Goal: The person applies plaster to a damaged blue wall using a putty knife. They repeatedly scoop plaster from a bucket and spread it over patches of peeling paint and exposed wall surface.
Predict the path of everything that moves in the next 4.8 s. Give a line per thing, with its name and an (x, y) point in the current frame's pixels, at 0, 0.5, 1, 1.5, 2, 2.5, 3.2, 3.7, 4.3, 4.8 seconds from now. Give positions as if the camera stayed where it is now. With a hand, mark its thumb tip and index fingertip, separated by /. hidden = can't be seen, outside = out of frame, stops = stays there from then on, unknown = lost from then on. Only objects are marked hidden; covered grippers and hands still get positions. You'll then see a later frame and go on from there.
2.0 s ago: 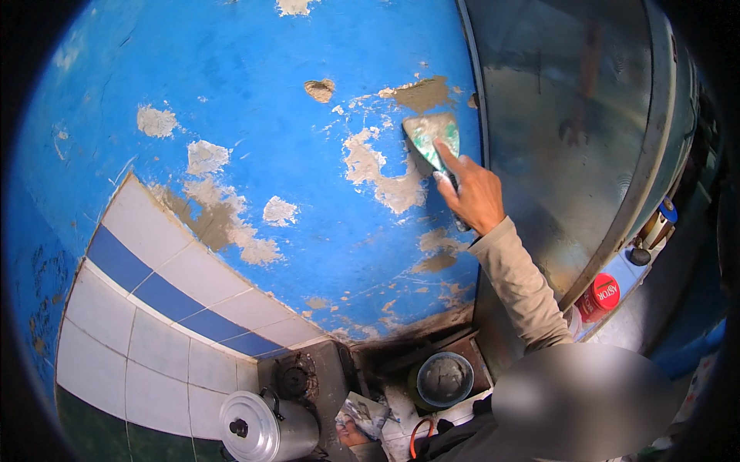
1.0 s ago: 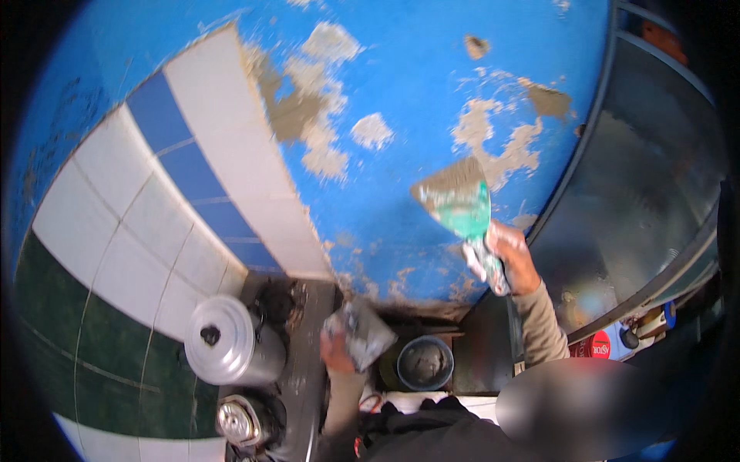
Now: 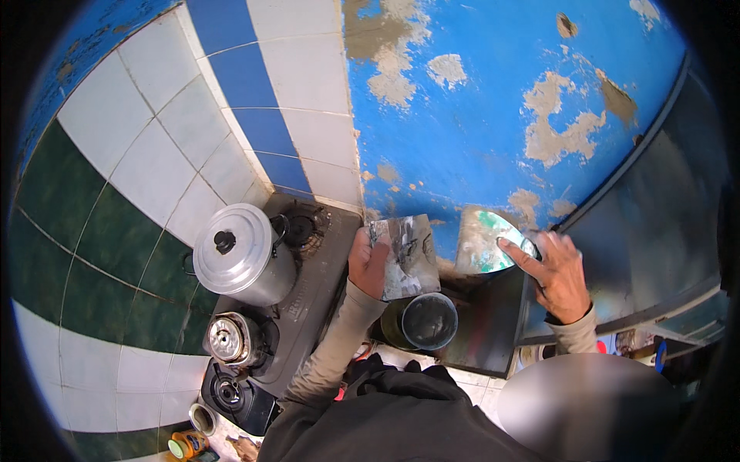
green putty knife: (504, 245) (484, 279) (488, 270) (532, 209) (593, 75) (599, 56) (633, 53) (600, 71) (600, 83) (583, 61)
square metal plaster plate: (404, 256) (406, 263) (418, 259) (424, 261) (401, 276) (393, 274) (392, 275) (388, 279) (374, 281) (373, 283)
left hand: (387, 240)/(390, 232) (391, 244)/(396, 235) (404, 239)/(407, 231) (405, 246)/(406, 230) (383, 261)/(387, 253) (376, 260)/(381, 255) (377, 260)/(382, 256) (372, 264)/(376, 260) (357, 267)/(361, 263) (356, 268)/(361, 264)
right hand: (538, 267)/(510, 241) (512, 291)/(483, 278) (521, 289)/(495, 265) (553, 234)/(534, 204) (622, 112)/(597, 72) (626, 79)/(603, 51) (660, 73)/(636, 47) (593, 102)/(599, 67) (596, 116)/(598, 80) (572, 80)/(583, 51)

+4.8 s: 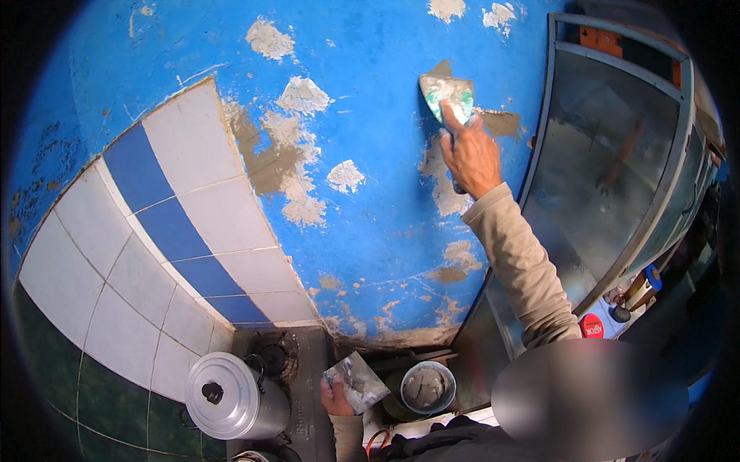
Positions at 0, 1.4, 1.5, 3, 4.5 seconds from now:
green putty knife: (451, 111) (453, 115) (450, 113) (482, 81) (427, 375)
square metal plaster plate: (357, 383) (366, 378) (366, 379) (365, 383) (394, 368)
left hand: (336, 378)/(339, 373) (346, 375)/(348, 369) (347, 375)/(348, 369) (345, 378)/(348, 373) (380, 363)/(383, 355)
right hand: (448, 134)/(448, 101) (485, 118)/(450, 110) (482, 114)/(447, 107) (500, 111)/(490, 80) (451, 386)/(437, 371)

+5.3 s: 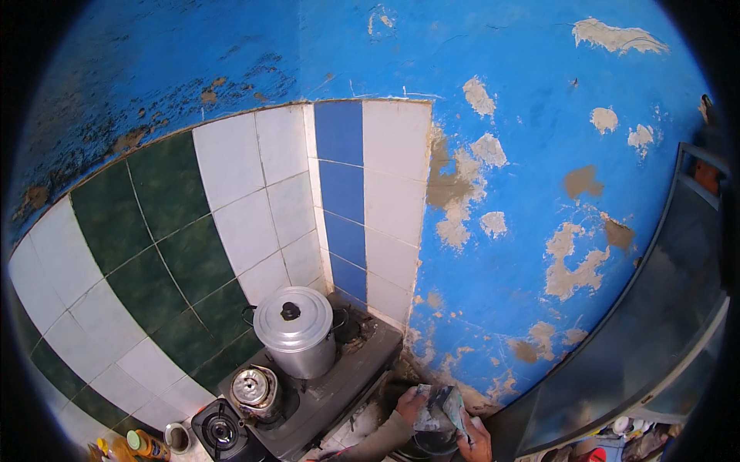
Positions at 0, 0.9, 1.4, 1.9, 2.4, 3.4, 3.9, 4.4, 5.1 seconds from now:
green putty knife: (458, 417) (473, 422) (467, 421) (481, 437) (452, 435) (489, 421) (494, 404) (498, 383) (498, 390)
square metal plaster plate: (431, 408) (427, 412) (424, 413) (418, 404) (435, 401) (371, 429) (342, 454) stops
left hand: (424, 394)/(429, 393) (416, 399)/(421, 394) (412, 400)/(417, 396) (406, 398)/(407, 389) (419, 407)/(422, 399) (359, 424)/(360, 421) (333, 446)/(332, 442) (327, 443)/(324, 439) (334, 440)/(332, 439)
right hand: (463, 435)/(463, 423) (473, 439)/(475, 417) (465, 442)/(472, 421) (485, 449)/(475, 448) (470, 439)/(455, 441) (492, 430)/(482, 425) (495, 407)/(491, 406) (499, 382)/(495, 381) (496, 391)/(490, 391)

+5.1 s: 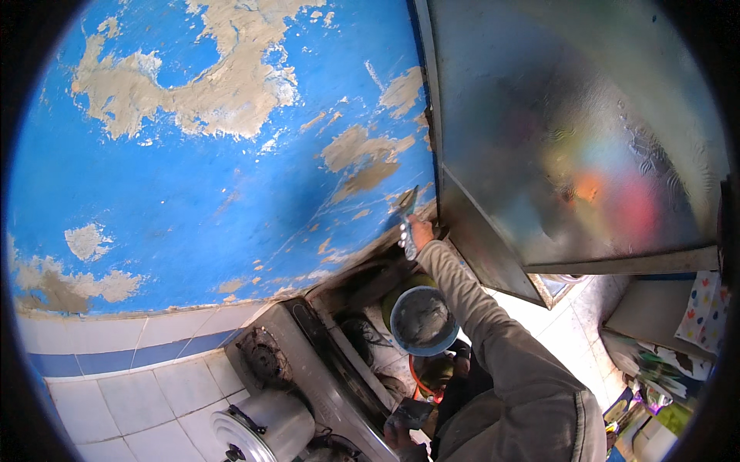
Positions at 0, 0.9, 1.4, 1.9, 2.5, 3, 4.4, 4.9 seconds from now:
green putty knife: (408, 211) (410, 200) (415, 219) (419, 205) (382, 254) (400, 352) (425, 249) (406, 225)
square metal plaster plate: (412, 415) (413, 415) (414, 414) (418, 416) (401, 402) (357, 363) (365, 386) (377, 414)
left hand: (392, 418)/(391, 415) (393, 416)/(390, 413) (394, 414)/(390, 410) (392, 416)/(388, 412) (383, 412)/(375, 407) (338, 367)/(334, 354) (362, 399)/(360, 394) (369, 426)/(366, 424)
right hand: (408, 215)/(405, 222) (412, 195)/(408, 200) (417, 220)/(407, 230) (420, 202)/(414, 212) (394, 259)/(381, 262) (440, 348)/(398, 353) (434, 247)/(427, 261) (411, 219)/(406, 227)

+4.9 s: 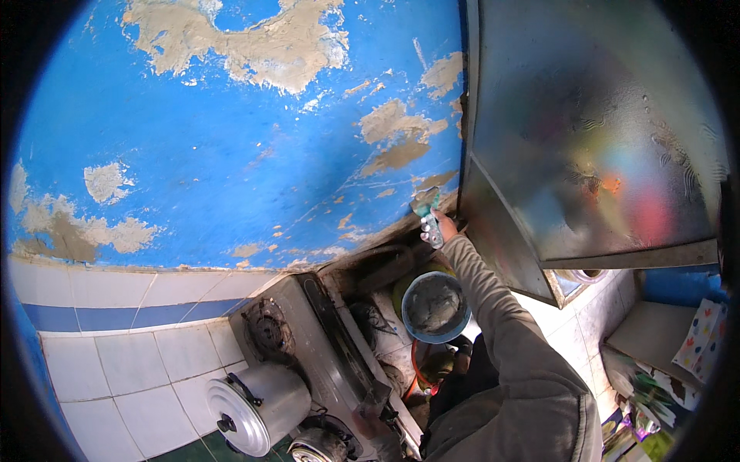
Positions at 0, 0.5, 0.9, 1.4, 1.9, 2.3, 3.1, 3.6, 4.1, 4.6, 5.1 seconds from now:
green putty knife: (427, 213) (403, 203) (423, 212) (419, 197) (378, 213) (402, 203) (379, 225) (418, 207) (392, 220) (397, 212) (381, 330)
square metal plaster plate: (376, 400) (377, 395) (377, 398) (376, 398) (379, 394) (384, 396) (380, 399) (378, 401) (378, 400) (380, 398) (347, 325)
left hand: (366, 412)/(363, 409) (368, 403)/(364, 400) (368, 409)/(363, 407) (368, 410)/(363, 408) (368, 408)/(355, 403) (376, 408)/(370, 406) (371, 410)/(361, 407) (381, 413)/(360, 406) (371, 411)/(360, 406) (371, 404)/(364, 400) (330, 331)/(332, 321)
right hand: (433, 208)/(426, 215) (403, 197)/(399, 201) (425, 212)/(420, 216) (419, 194)/(415, 203) (377, 220)/(373, 220) (398, 206)/(393, 207) (378, 229)/(376, 223) (421, 201)/(418, 207) (394, 225)/(390, 227) (405, 224)/(396, 222) (425, 336)/(384, 322)

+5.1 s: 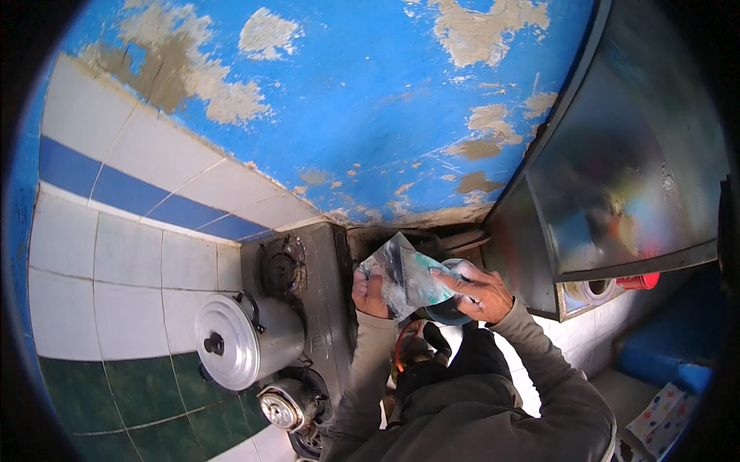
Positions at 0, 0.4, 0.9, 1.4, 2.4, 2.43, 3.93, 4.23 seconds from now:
green putty knife: (430, 281) (482, 254) (466, 302) (409, 223) (429, 182) (432, 181) (460, 275) (457, 312)
square metal plaster plate: (393, 271) (391, 279) (399, 302) (373, 350) (372, 359) (373, 360) (398, 307) (398, 298)
left hand: (376, 272)/(380, 264) (369, 285)/(367, 277) (388, 315)/(390, 304) (364, 356)/(364, 353) (365, 370)/(361, 366) (365, 371)/(361, 366) (377, 312)/(372, 302) (388, 314)/(383, 303)
right hand: (463, 298)/(439, 271) (490, 274)/(478, 265) (487, 306)/(468, 318) (417, 224)/(406, 223) (447, 177)/(421, 183) (452, 177)/(425, 182) (479, 291)/(468, 274) (476, 310)/(469, 322)

